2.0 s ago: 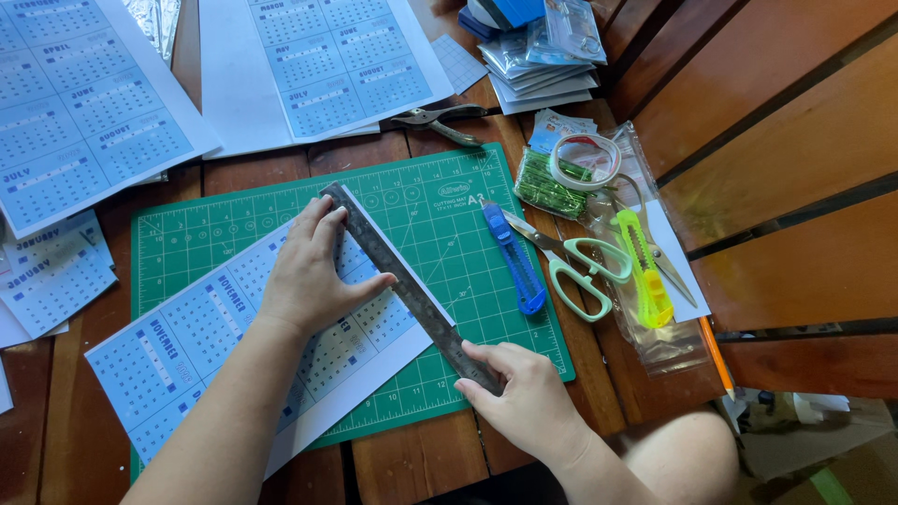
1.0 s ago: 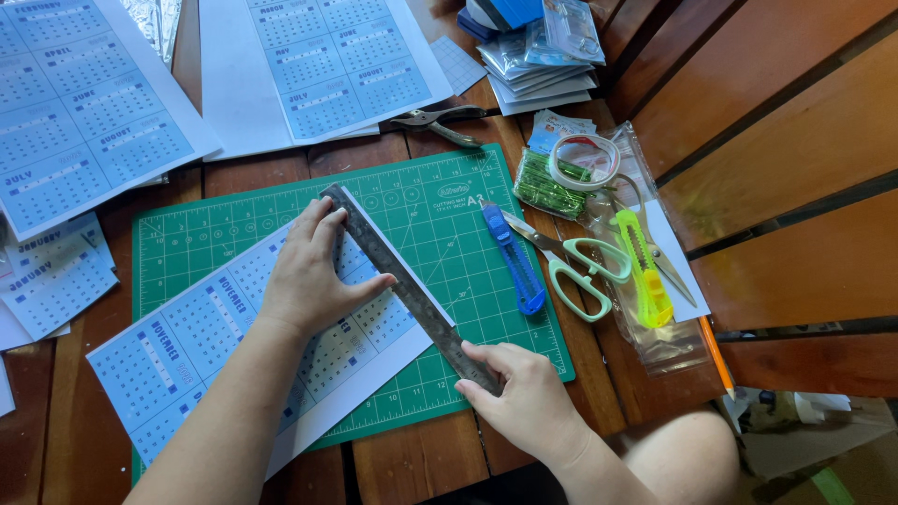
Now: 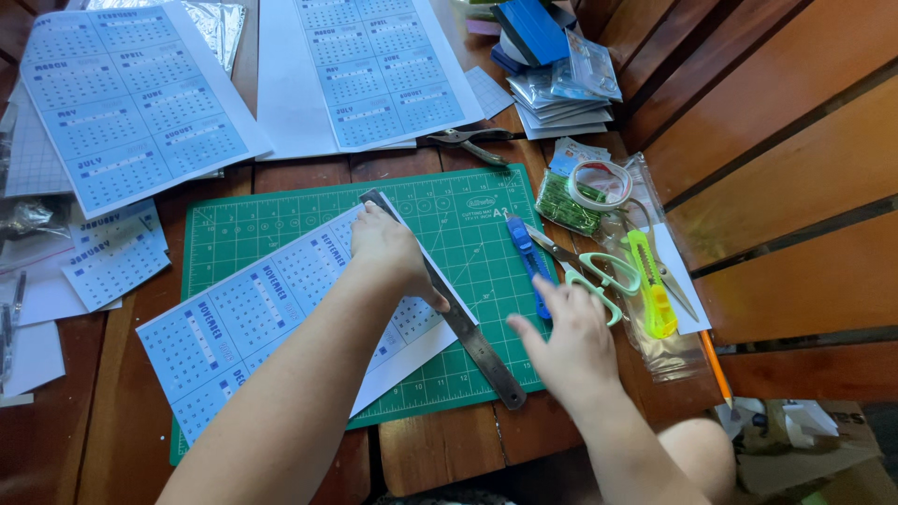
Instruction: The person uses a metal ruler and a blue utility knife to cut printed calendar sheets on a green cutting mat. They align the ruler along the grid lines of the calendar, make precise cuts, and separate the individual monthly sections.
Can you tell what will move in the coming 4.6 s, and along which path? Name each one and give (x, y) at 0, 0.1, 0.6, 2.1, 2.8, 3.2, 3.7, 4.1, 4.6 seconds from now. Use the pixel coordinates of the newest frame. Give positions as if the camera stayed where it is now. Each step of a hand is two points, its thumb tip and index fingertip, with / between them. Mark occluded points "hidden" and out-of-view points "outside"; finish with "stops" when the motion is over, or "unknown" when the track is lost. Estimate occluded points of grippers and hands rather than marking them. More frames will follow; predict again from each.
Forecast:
blue utility knife: (530, 262) (530, 262) (503, 249) (418, 236) (487, 336) (518, 373) (549, 293) (480, 254) (556, 250)
narrow white paper strip: hidden hidden hidden hidden hidden (439, 253) (439, 253) (440, 248) (501, 237)
left hand: (439, 304)/(383, 213) (431, 294)/(378, 210) (437, 304)/(378, 211) (406, 273)/(375, 213) (438, 307)/(381, 216) (449, 313)/(383, 217) (447, 310)/(373, 217) (428, 272)/(375, 207) (417, 267)/(393, 225)
right hand: (510, 318)/(535, 280) (517, 294)/(542, 261) (501, 263)/(505, 251) (428, 242)/(413, 225) (498, 351)/(484, 321) (530, 389)/(518, 354) (534, 322)/(541, 286) (460, 289)/(476, 273) (529, 280)/(548, 268)

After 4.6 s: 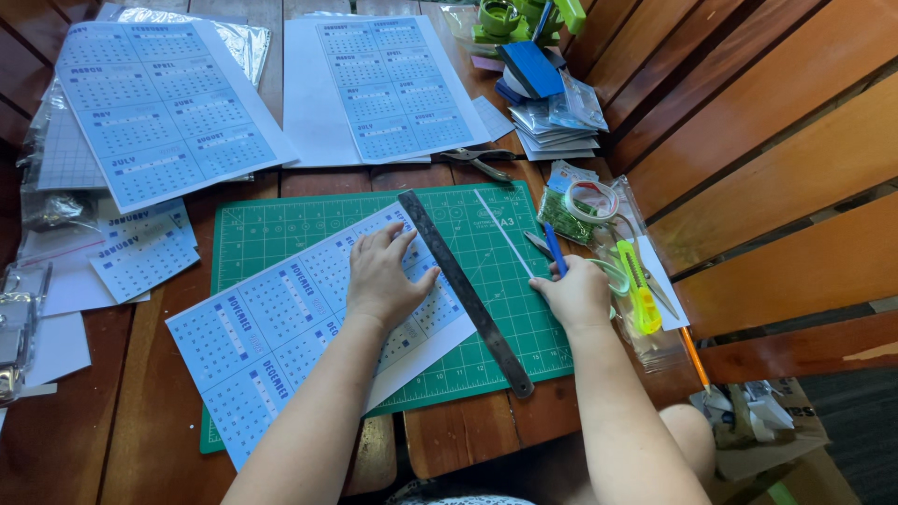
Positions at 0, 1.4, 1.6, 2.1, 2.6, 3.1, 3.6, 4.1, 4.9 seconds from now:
metal ruler: (464, 292) (464, 292) (464, 292) (464, 292) (464, 292) (470, 291) (470, 293) (466, 298) (490, 316)
blue utility knife: (558, 257) outside (831, 411) (831, 426) (664, 384) (540, 358) (545, 353) (555, 355) (578, 410)
September–December calendar sheet: (320, 327) (319, 330) (322, 326) (318, 328) (315, 327) (321, 327) (310, 341) (293, 339) (303, 351)
narrow white paper strip: (511, 244) outside hidden hidden hidden hidden hidden hidden hidden
left hand: (437, 268)/(415, 231) (437, 261)/(408, 224) (428, 267)/(377, 213) (392, 279)/(337, 232) (389, 278)/(339, 224) (355, 238)/(350, 242) (325, 234)/(323, 245) (294, 234)/(292, 241) (352, 273)/(339, 223)
right hand: (534, 284)/(549, 274) outside (824, 402)/(821, 405) (811, 415)/(815, 418) (631, 374)/(639, 361) (512, 387)/(529, 371) (520, 385)/(527, 358) (527, 384)/(533, 365) (558, 413)/(552, 393)

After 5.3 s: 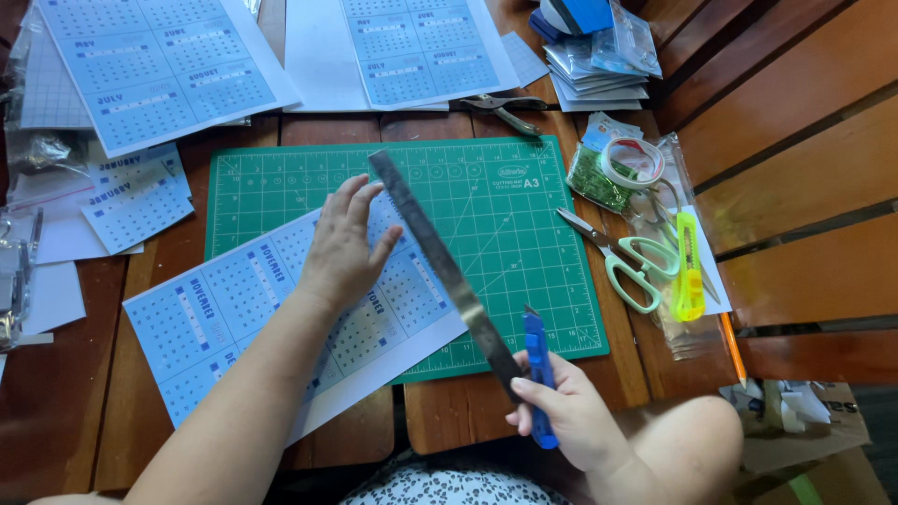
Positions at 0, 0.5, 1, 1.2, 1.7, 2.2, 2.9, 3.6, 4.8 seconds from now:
left hand: (401, 228)/(384, 188) (428, 266)/(383, 191) stops
right hand: (515, 382)/(511, 365) (504, 382)/(493, 345) (503, 390)/(495, 359) stops

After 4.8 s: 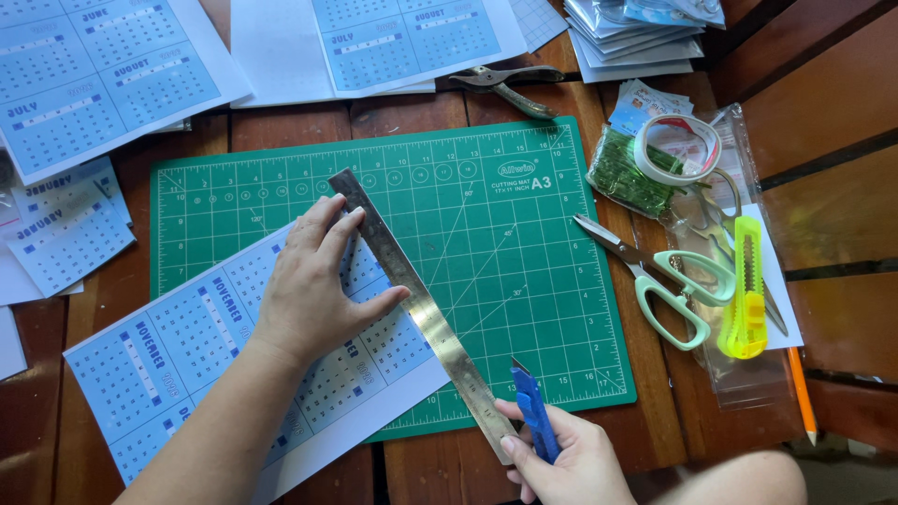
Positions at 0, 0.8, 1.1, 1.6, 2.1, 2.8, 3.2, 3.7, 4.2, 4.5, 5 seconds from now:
blue utility knife: (536, 418) (507, 299) (409, 213) (389, 213) (382, 217) (415, 266) (443, 311) (478, 372) (572, 356) (566, 266) (555, 278)
thin curled paper sliver: hidden hidden hidden hidden hidden hidden (325, 325) (325, 325) (325, 325) (325, 325) (351, 345)
left hand: (405, 293)/(358, 210) (436, 322)/(362, 210) (434, 323)/(362, 213) (435, 322)/(361, 209) (433, 319)/(364, 209) (428, 315)/(362, 212) (434, 316)/(361, 212) (436, 321)/(361, 203) (436, 320)/(361, 201) (433, 318)/(357, 213) (429, 312)/(360, 213)
right hand: (507, 445)/(497, 402) (505, 324)/(491, 264) (410, 238)/(400, 192) (401, 225)/(380, 185) (397, 223)/(370, 190) (438, 283)/(409, 247) (469, 341)/(438, 297) (496, 406)/(479, 356) (576, 385)/(562, 332) (564, 287)/(568, 255) (440, 313)/(449, 314)

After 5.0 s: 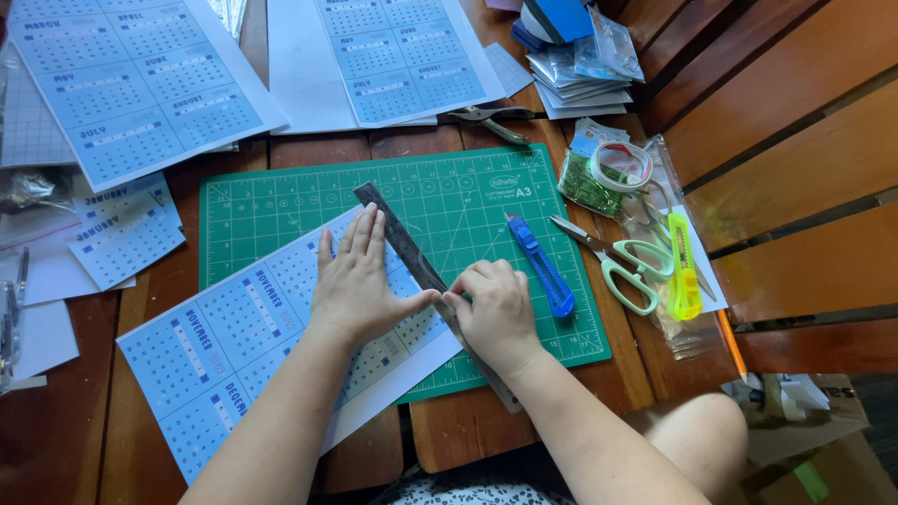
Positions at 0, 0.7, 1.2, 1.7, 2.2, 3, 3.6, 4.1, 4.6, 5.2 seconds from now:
metal ruler: (438, 293) (435, 291) (437, 293) (440, 294) (439, 296) (596, 262) (590, 256) (584, 258) (581, 255) (577, 257)
September–December calendar sheet: (290, 345) (286, 350) (287, 350) (293, 341) (278, 344) (336, 252) (321, 302) (333, 292) (350, 290) (367, 317)
left hand: (442, 291)/(381, 215) (439, 284)/(381, 212) (437, 285)/(377, 212) (378, 268)/(316, 207) (364, 272)/(323, 227) (223, 169)/(237, 159) (223, 332)/(196, 327) (189, 324)/(123, 285) (204, 323)/(188, 296) (244, 348)/(253, 304)
right hand: (449, 296)/(455, 297) (869, 410)/(875, 408) (738, 394)/(735, 385) (849, 430)/(857, 423) (479, 398)/(493, 348) (594, 371)/(590, 359) (591, 370)/(590, 358) stops

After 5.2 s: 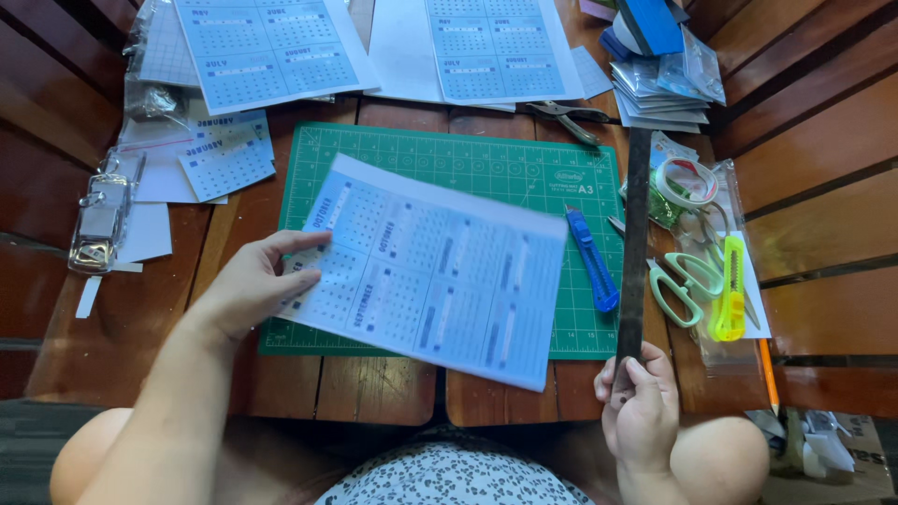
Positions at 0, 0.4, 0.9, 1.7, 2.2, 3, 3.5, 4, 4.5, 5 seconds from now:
metal ruler: (634, 260) (545, 270) (430, 256) stops
September–December calendar sheet: (428, 274) (423, 232) (425, 235) (423, 230) stops
left hand: (319, 276)/(331, 240) (359, 314)/(329, 257) (364, 314)/(330, 273) (430, 237)/(395, 166) stops
right hand: (632, 365)/(628, 350) (562, 373)/(555, 352) (469, 335)/(458, 311) (482, 340)/(480, 315) (480, 344)/(477, 320) stops

